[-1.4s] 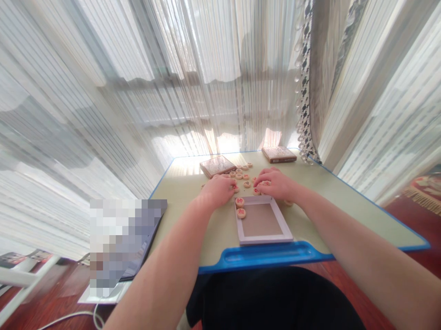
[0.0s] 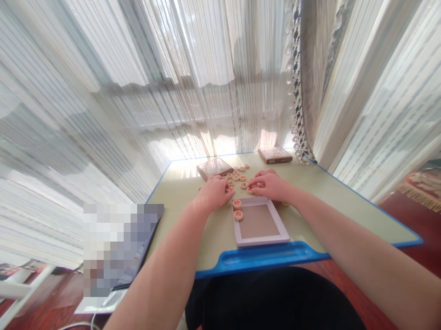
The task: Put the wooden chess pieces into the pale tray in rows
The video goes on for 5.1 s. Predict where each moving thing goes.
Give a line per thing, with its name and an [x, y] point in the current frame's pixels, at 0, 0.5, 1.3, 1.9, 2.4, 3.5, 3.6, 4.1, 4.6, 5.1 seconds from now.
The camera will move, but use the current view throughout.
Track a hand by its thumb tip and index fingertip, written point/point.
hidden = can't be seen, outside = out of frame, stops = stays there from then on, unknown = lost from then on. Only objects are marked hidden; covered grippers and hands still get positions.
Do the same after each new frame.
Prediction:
round wooden chess piece with red character: [251, 188] [251, 187] [239, 212] [237, 212] [238, 212] [243, 211] stops
round wooden chess piece with red character: hidden hidden hidden hidden hidden [262, 183] [263, 183] [254, 196] [253, 209] [254, 220]
left hand: [233, 191]/[227, 192] [232, 186]/[231, 190] [231, 190]/[231, 195] [228, 183]/[230, 188] [228, 182]/[229, 187] [228, 180]/[233, 179] [228, 181]/[232, 179] [231, 186]/[234, 187] [234, 193]/[235, 196] [232, 194]/[236, 195]
right hand: [251, 190]/[248, 188] [251, 189]/[251, 187] [241, 217]/[239, 215] [240, 217]/[237, 213] [241, 217]/[237, 213] [259, 186]/[260, 186] [259, 186]/[260, 186] [252, 199]/[251, 197] [253, 207]/[247, 206] [259, 219]/[251, 214]

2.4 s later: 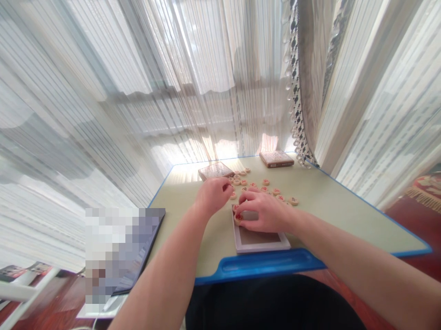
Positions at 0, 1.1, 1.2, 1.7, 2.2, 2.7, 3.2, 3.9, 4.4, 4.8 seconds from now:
round wooden chess piece with red character: hidden [263, 188] [264, 188] [254, 202] [253, 215] [254, 226] [248, 227] [244, 229] [241, 227] [241, 227]
left hand: [229, 187]/[230, 192] [229, 185]/[234, 184] [229, 186]/[234, 184] [232, 191]/[235, 192] [235, 198]/[236, 201] [233, 199]/[237, 200] [233, 200]/[237, 202] [233, 200]/[237, 202] [233, 200]/[237, 202] [224, 183]/[227, 185]
right hand: [242, 223]/[238, 218] [261, 191]/[261, 190] [260, 191]/[262, 191] [253, 205]/[252, 202] [254, 213]/[248, 211] [260, 225]/[251, 220] [253, 228]/[254, 219] [250, 225]/[250, 218] [246, 220]/[243, 219] [254, 198]/[250, 197]

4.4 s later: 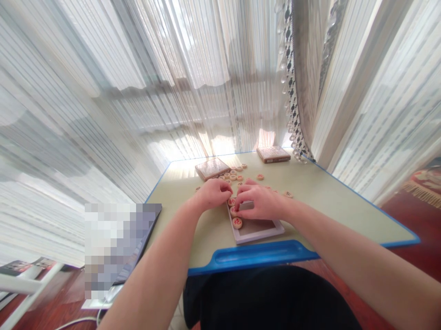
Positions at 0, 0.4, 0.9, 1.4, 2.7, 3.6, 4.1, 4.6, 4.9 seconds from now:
round wooden chess piece with red character: hidden hidden hidden hidden [251, 184] [251, 184] [245, 186] [243, 210] [243, 209]
left hand: [227, 195]/[231, 198] [218, 179]/[222, 180] [202, 179]/[207, 179] [204, 187]/[209, 183] [217, 186]/[227, 186] [220, 188]/[227, 190] [222, 187]/[226, 193] stops
right hand: [239, 214]/[237, 213] [248, 193]/[245, 192] [244, 195]/[244, 197] [254, 182]/[256, 187] [253, 183]/[249, 181] [251, 184]/[251, 183] [244, 190]/[240, 186] [247, 212]/[244, 209] [247, 213]/[245, 210]

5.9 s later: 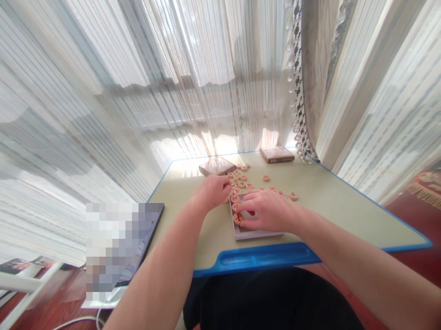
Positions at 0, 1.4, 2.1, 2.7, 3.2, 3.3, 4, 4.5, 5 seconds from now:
round wooden chess piece with red character: [238, 217] [238, 210] [266, 176] hidden hidden hidden hidden hidden hidden
left hand: [226, 186]/[228, 192] [219, 183]/[221, 187] [217, 184]/[219, 184] [224, 181]/[225, 181] [224, 182]/[225, 184] [224, 182]/[225, 183] [224, 183]/[225, 186] [209, 181]/[217, 175] [206, 177]/[212, 173]
right hand: [241, 223]/[238, 217] [244, 214]/[242, 207] [267, 174]/[268, 177] [272, 182]/[279, 184] [267, 186]/[276, 188] [268, 190]/[274, 187] [273, 194]/[278, 190] [278, 193]/[275, 185] [275, 190]/[277, 187]

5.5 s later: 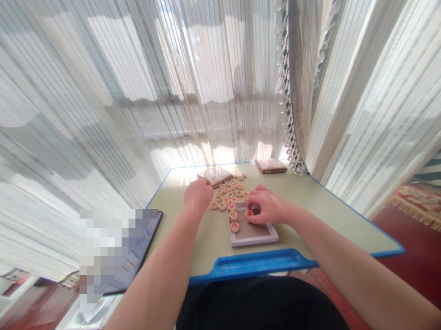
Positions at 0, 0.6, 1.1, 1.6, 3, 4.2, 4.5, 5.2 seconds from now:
round wooden chess piece with red character: [249, 214] [249, 216] [243, 220] [235, 224] stops
round wooden chess piece with red character: hidden hidden hidden hidden [248, 195] [250, 197] [251, 218] [252, 227]
left hand: [206, 187]/[211, 187] [218, 191]/[224, 191] [222, 196]/[225, 201] [227, 199]/[228, 206] [227, 193]/[231, 196] [226, 190]/[231, 190] [226, 194]/[232, 196] [227, 200]/[220, 207]
right hand: [250, 220]/[252, 213] [256, 218]/[248, 215] [246, 222]/[244, 216] [239, 228]/[235, 222] [249, 192]/[248, 194] [250, 198]/[248, 197] [251, 218]/[250, 216] [257, 232]/[255, 226]

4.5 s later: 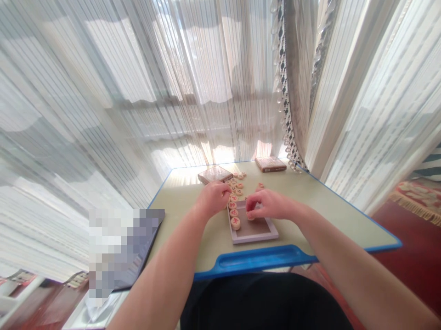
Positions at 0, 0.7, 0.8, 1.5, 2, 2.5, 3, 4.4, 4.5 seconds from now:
round wooden chess piece with red character: [251, 215] [252, 225] [249, 231] [239, 234] stops
left hand: [226, 192]/[232, 194] [227, 199]/[220, 206] [226, 200]/[220, 207] [223, 201]/[224, 205] [224, 201]/[225, 205] [224, 201]/[225, 206] [214, 198]/[223, 190] [227, 194]/[231, 193] [227, 194]/[230, 192]
right hand: [250, 215]/[250, 214] [257, 229]/[255, 223] [256, 233]/[254, 228] [244, 235]/[252, 234] [245, 232]/[248, 231] [244, 229]/[249, 228] [248, 214]/[245, 214] [257, 190]/[259, 191] [257, 190]/[260, 191]

